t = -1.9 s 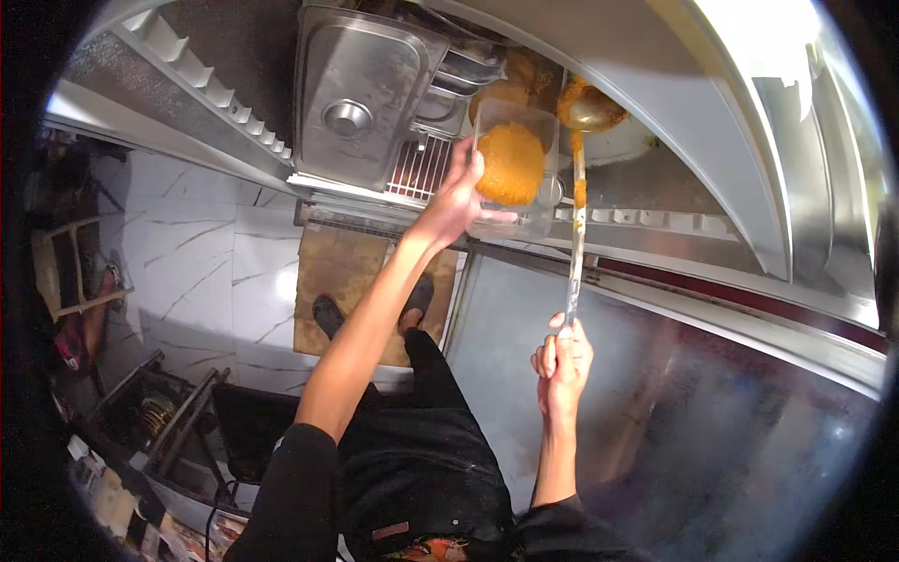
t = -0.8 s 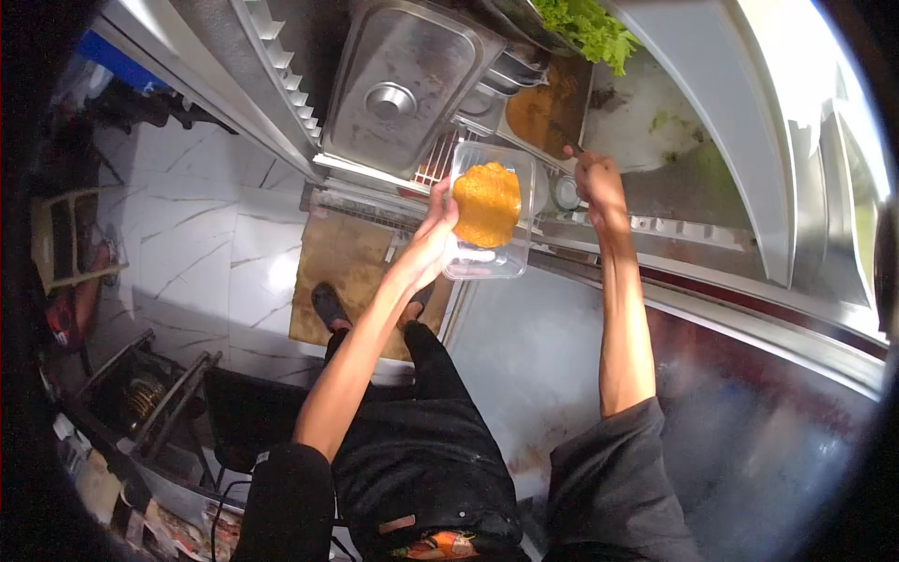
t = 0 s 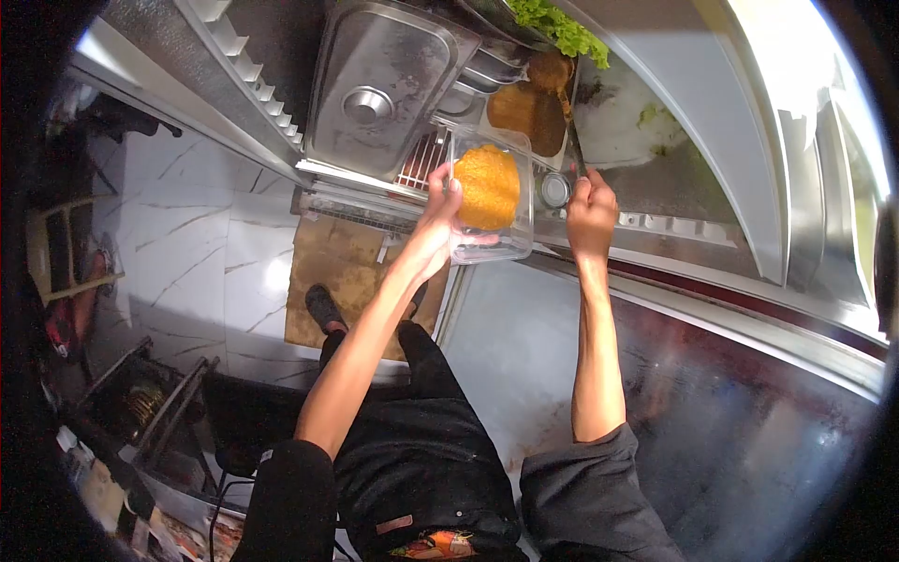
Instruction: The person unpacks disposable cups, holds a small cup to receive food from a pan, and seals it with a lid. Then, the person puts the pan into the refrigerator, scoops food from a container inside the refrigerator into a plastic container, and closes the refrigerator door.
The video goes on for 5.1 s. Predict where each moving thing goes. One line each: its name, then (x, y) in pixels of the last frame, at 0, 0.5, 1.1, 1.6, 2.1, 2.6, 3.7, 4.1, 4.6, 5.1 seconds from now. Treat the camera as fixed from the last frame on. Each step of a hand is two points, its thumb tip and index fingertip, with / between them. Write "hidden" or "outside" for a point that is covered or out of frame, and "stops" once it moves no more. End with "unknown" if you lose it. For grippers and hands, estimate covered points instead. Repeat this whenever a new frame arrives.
clear plastic container of orange food: (490, 192) (489, 194) (485, 198) (508, 170) (542, 154) (555, 155) (465, 230) (376, 316) (323, 327) (314, 336)
long metal ladle: (570, 122) (573, 125) (578, 126) (593, 161) (589, 221) (611, 232) (566, 155) (567, 153) (569, 150) (571, 146)
steel pan lid with knob: (375, 96) (375, 96) (375, 96) (375, 96) (375, 96) (375, 96) (375, 96) (375, 96) (358, 99) (357, 195)
left hand: (452, 180)/(460, 162) (451, 180)/(459, 163) (444, 184)/(452, 165) (481, 156)/(480, 144) (518, 128)/(531, 116) (514, 124)/(540, 116) (416, 211)/(444, 197) (314, 313)/(350, 278) (262, 335)/(295, 295) (246, 346)/(282, 295)
right hand: (585, 179)/(582, 169) (583, 187)/(585, 175) (585, 190)/(587, 175) (611, 234)/(598, 216) (558, 342)/(568, 318) (552, 356)/(566, 335) (592, 228)/(574, 221) (493, 138)/(508, 115) (434, 51)/(440, 35) (412, 214)/(407, 209)

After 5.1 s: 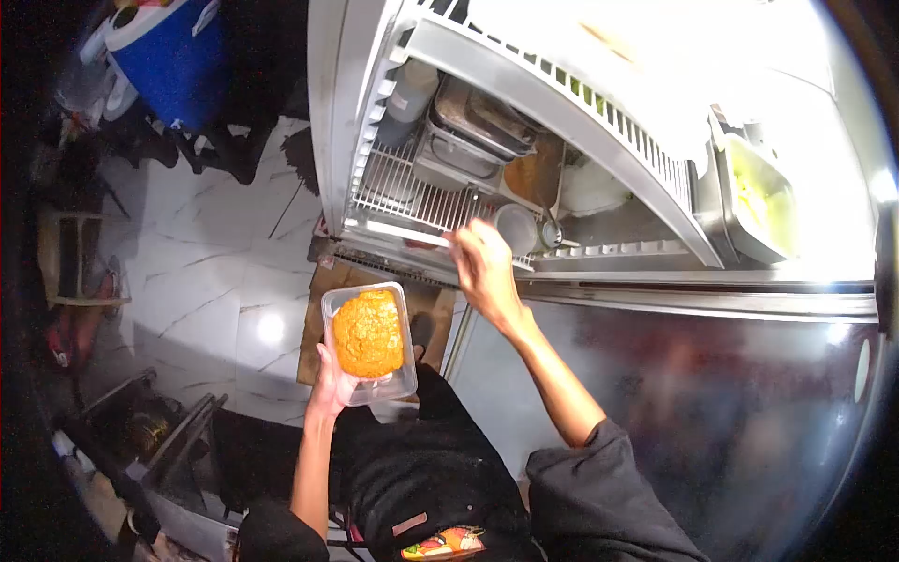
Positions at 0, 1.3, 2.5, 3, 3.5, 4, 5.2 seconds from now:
clear plastic container of orange food: (369, 341) (372, 347) (434, 444) outside outside outside (664, 508)
steel pan lid with knob: (410, 233) (554, 195) (579, 190) (579, 190) hidden hidden hidden
glass refrigerator door: (674, 419) (674, 419) (682, 455) (692, 461) (606, 140) stops
left hand: (315, 345)/(339, 311) (313, 343)/(342, 314) (442, 385)/(460, 397) outside outside (461, 472)/(457, 463) (600, 366)/(588, 362)
right hand: (456, 244)/(454, 240) (559, 258)/(558, 239) outside outside outside outside (661, 531)/(663, 513)

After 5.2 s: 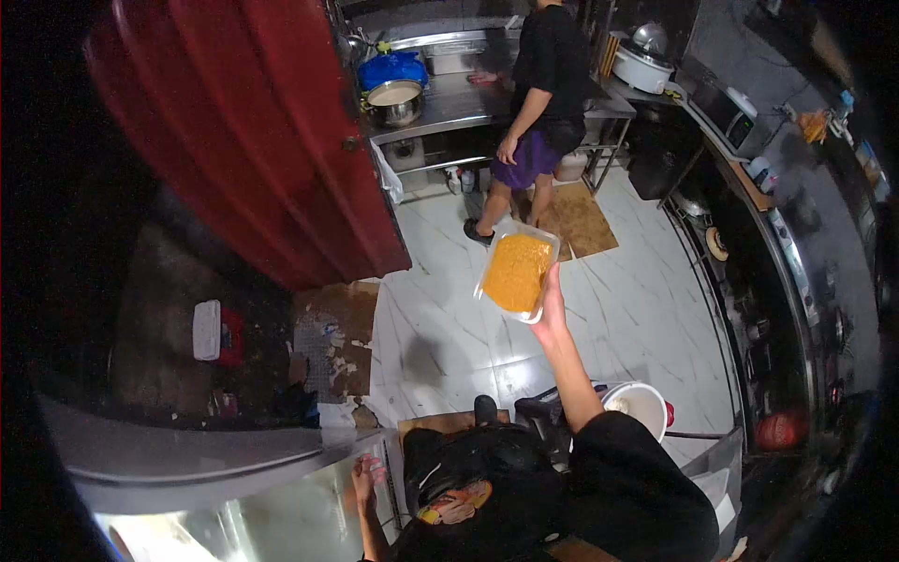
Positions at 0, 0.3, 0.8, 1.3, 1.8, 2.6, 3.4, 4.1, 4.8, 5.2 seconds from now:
clear plastic container of orange food: (517, 271) (506, 237) (451, 167) (449, 137) (453, 132) hidden (456, 163) (443, 336) outside outside
glass refrigerator door: (246, 523) (246, 523) (246, 523) (246, 523) (246, 523) (246, 523) (246, 523) (246, 523) outside (197, 530)
left hand: (364, 459)/(369, 457) (360, 401)/(368, 403) (325, 285)/(330, 290) (327, 289)/(333, 295) (339, 274)/(344, 279) (345, 273)/(348, 275) (357, 254)/(366, 262) (448, 302)/(472, 328) outside outside
right hand: (560, 262)/(530, 254) (543, 223)/(519, 221) (481, 153)/(464, 158) (472, 128)/(458, 133) (476, 120)/(462, 129) unknown

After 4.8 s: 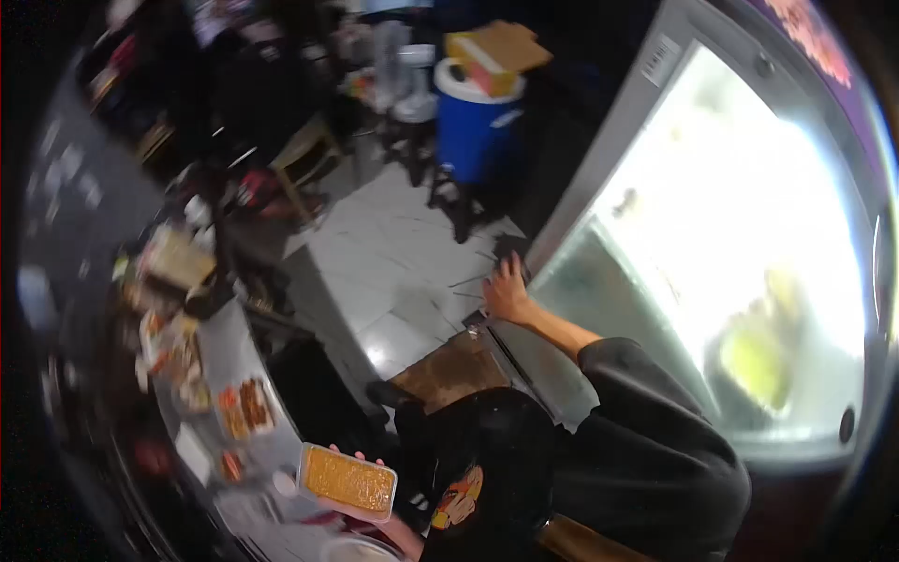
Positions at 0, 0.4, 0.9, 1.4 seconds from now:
clear plastic container of orange food: (347, 482) (275, 301) (276, 233) (323, 223)
glass refrigerator door: (709, 260) (712, 299) (694, 331) (602, 547)
left hand: (317, 493)/(327, 452) (246, 291)/(281, 272) (254, 212)/(288, 206) (309, 195)/(343, 205)
right hand: (492, 303)/(495, 285) (515, 274)/(519, 261) (460, 297)/(475, 285) (407, 450)/(422, 464)

